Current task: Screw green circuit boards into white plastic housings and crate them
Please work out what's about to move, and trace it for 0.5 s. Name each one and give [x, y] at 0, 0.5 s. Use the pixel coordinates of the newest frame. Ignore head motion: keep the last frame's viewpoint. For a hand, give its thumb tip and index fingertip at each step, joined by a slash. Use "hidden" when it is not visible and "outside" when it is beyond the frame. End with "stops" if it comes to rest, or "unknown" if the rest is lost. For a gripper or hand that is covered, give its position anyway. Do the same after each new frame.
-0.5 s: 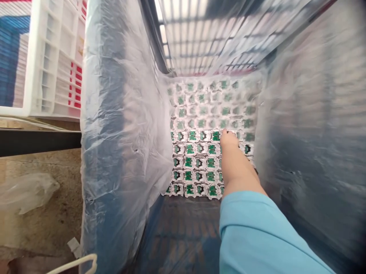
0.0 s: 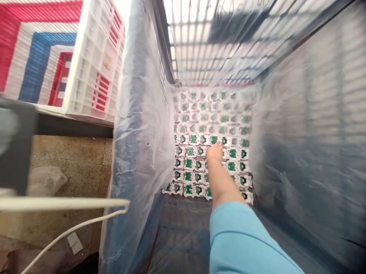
right hand: [209, 146]/[215, 144] [188, 143]/[206, 128]

